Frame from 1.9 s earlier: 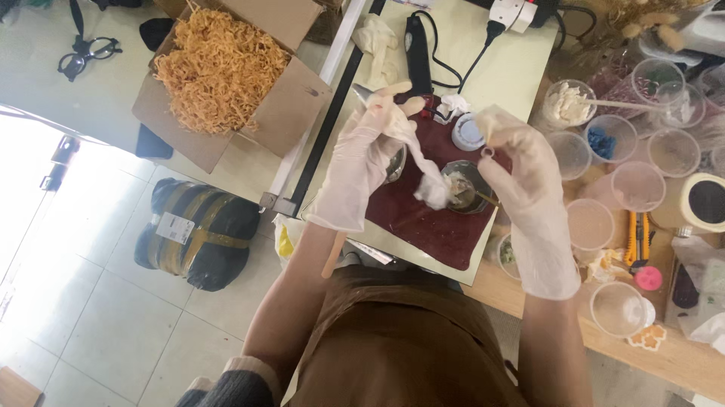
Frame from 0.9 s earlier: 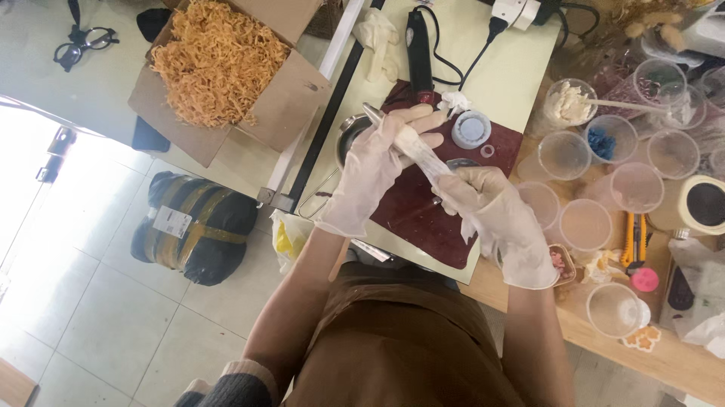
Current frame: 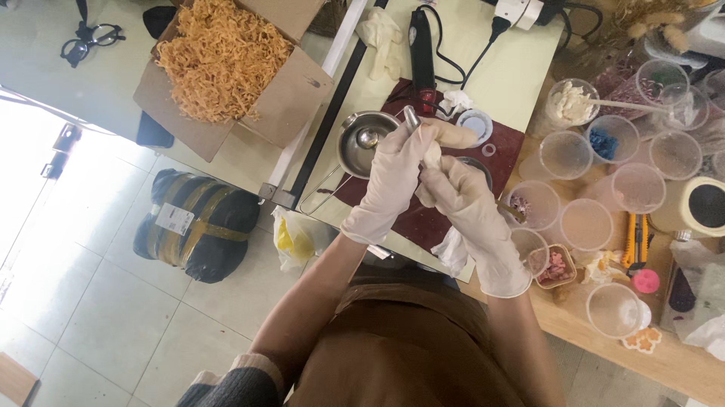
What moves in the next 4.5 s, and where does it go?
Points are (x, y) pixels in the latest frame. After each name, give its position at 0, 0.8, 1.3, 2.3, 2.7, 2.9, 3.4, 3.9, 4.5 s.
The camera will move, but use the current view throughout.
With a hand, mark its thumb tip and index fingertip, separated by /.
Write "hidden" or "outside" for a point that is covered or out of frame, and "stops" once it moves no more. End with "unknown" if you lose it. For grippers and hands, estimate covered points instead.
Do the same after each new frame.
white piping bag with metal tip: (432, 158) (432, 186) (434, 182) (450, 166) (459, 187) (456, 178) (448, 197) (440, 191) (451, 155)
left hand: (429, 126)/(451, 135) (424, 124)/(464, 154) (436, 149)/(453, 162) (445, 120)/(464, 98) (449, 139)/(464, 132) (447, 149)/(459, 145) (452, 157)/(465, 164) (445, 143)/(455, 159) (416, 98)/(445, 99)
right hand: (426, 170)/(420, 183) (470, 127)/(439, 120) (481, 125)/(448, 125) (450, 159)/(441, 145) (460, 158)/(435, 168) (463, 163)/(451, 174) (470, 119)/(444, 129) (463, 125)/(432, 138) (446, 157)/(437, 145)

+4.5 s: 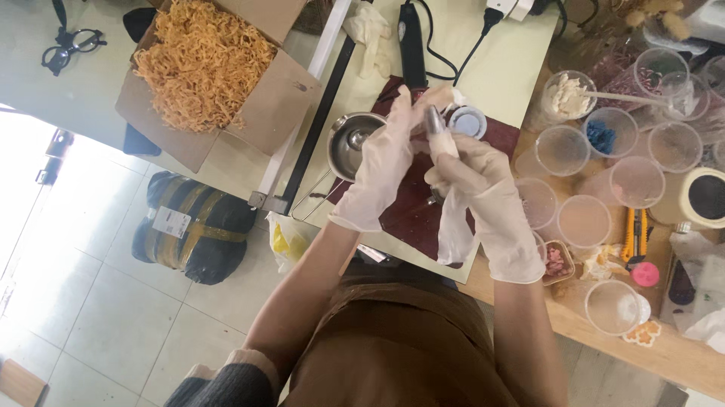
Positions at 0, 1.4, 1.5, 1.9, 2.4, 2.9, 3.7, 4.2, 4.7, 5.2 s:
white piping bag with metal tip: (445, 156) (436, 182) (442, 180) (442, 174) (441, 179) (448, 180) (442, 180) (439, 184) (434, 186) (429, 194)
left hand: (407, 97)/(439, 95) (422, 137)/(425, 138) (422, 140)/(427, 140) (432, 147)/(429, 142) (432, 140)/(427, 147) (415, 131)/(429, 119) (429, 131)/(427, 117) (429, 134)/(434, 120) (425, 133)/(431, 120) (427, 134)/(427, 125)
right hand: (440, 159)/(431, 145) (430, 176)/(439, 117) (435, 178)/(443, 117) (436, 179)/(442, 119) (439, 181)/(434, 124) (449, 177)/(446, 117) (436, 172)/(434, 117) (433, 168)/(434, 129) (432, 163)/(435, 124) (432, 164)/(436, 130)

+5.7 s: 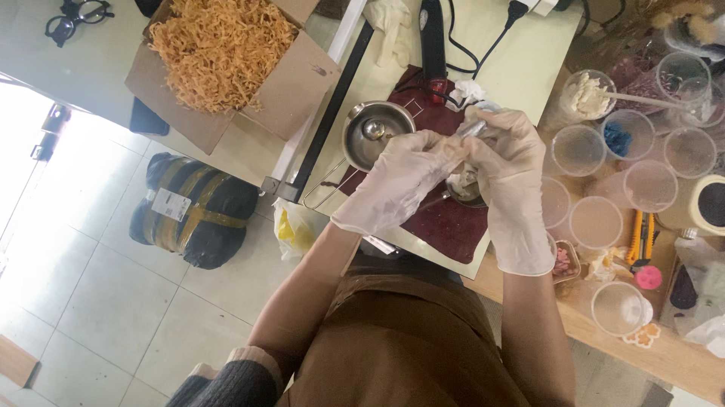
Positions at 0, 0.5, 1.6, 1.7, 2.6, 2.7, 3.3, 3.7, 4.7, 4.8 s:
white piping bag with metal tip: (447, 156) (433, 183) (447, 149) (448, 149) (435, 158) (439, 169) (449, 147) (437, 146) (442, 133) (443, 130)
left hand: (458, 143)/(462, 149) (444, 135)/(456, 136) (428, 110)/(435, 106) (429, 111)/(436, 106) (426, 107)/(431, 107) (435, 121)/(436, 117) (439, 68)/(443, 66) (370, 65)/(398, 68) (358, 85)/(366, 79) (353, 84)/(364, 78)
right hand: (469, 137)/(482, 119) (477, 117)/(462, 113) (452, 163)/(440, 163) (450, 165)/(441, 164) (442, 163)/(448, 124) (459, 138)/(438, 121) (485, 104)/(435, 118) (467, 177)/(457, 167) (525, 156)/(519, 156) (526, 149)/(520, 152)

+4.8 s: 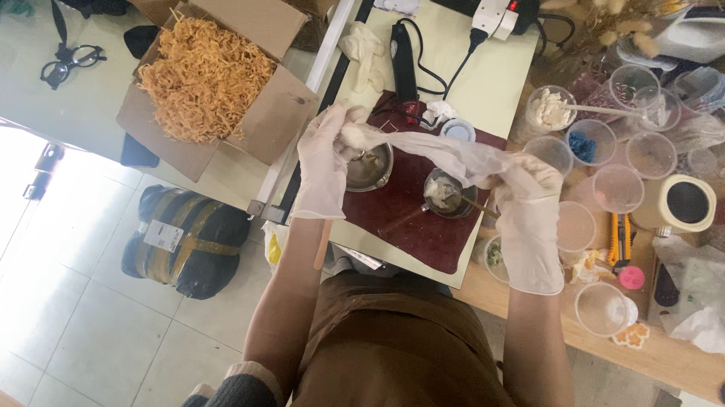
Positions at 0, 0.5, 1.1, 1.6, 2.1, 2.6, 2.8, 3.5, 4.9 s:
white piping bag with metal tip: (421, 147) (456, 123) (521, 86) (449, 130) stops
used white latex gloves: hidden hidden hidden hidden hidden (396, 215) (374, 200) outside outside
left hand: (335, 110)/(345, 104) (371, 109)/(377, 102) (509, 90)/(484, 77) (467, 176)/(470, 171) (422, 169)/(418, 163) (346, 155)/(346, 157) (311, 149)/(316, 147) (453, 370)/(465, 371) outside
right hand: (496, 160)/(492, 163) (546, 150)/(560, 149) (610, 140)/(571, 121) (462, 106)/(450, 102) (428, 98)/(422, 96) (419, 242)/(412, 213) (501, 346)/(491, 297) outside outside

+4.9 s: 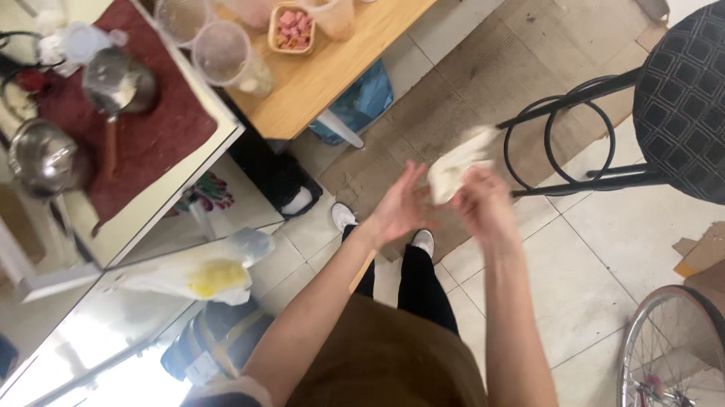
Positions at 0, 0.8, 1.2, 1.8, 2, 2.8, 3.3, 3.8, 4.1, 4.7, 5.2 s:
cream latex glove: (46, 124) (46, 124) (46, 124) (46, 124) (115, 152) outside (80, 258) (85, 264) (101, 255) (72, 262) (74, 294)
left hand: (406, 167)/(432, 174) (358, 113)/(344, 114) (317, 213)/(325, 207) (78, 173)/(80, 156) (91, 131)/(93, 123) outside/(3, 220) (105, 254)/(120, 249) (54, 262)/(63, 256) (111, 260)/(79, 258) (76, 263)/(87, 250) (26, 281)/(61, 268)
right hand: (467, 174)/(467, 173) (446, 222)/(441, 222) (348, 189)/(351, 178) (141, 180)/(140, 170) (77, 156)/(79, 151) outside (85, 244)/(96, 246) (107, 238)/(103, 238) (114, 209)/(104, 215) (87, 235)/(73, 226) (59, 252)/(96, 269)

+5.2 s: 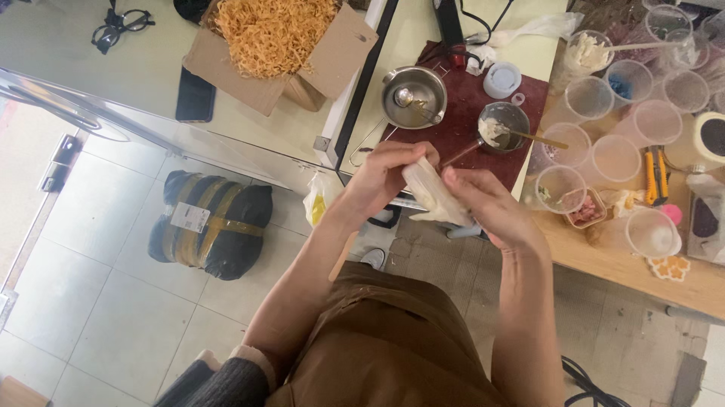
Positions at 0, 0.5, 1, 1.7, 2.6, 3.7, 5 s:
cream latex glove: (434, 192) (455, 158) (445, 170) (450, 190) (435, 204) (447, 205) (467, 196)
left hand: (415, 143)/(428, 159) (444, 160)/(424, 172) (441, 173)/(432, 160) (420, 174)/(418, 164) (433, 185)/(430, 181) (446, 181)/(440, 157) (459, 162)/(448, 152)
right hand: (461, 164)/(437, 184) (434, 218)/(442, 215) (476, 183)/(467, 171) (458, 197)/(480, 173) (455, 187)/(464, 178) (448, 207)/(451, 207) (494, 187)/(502, 178)

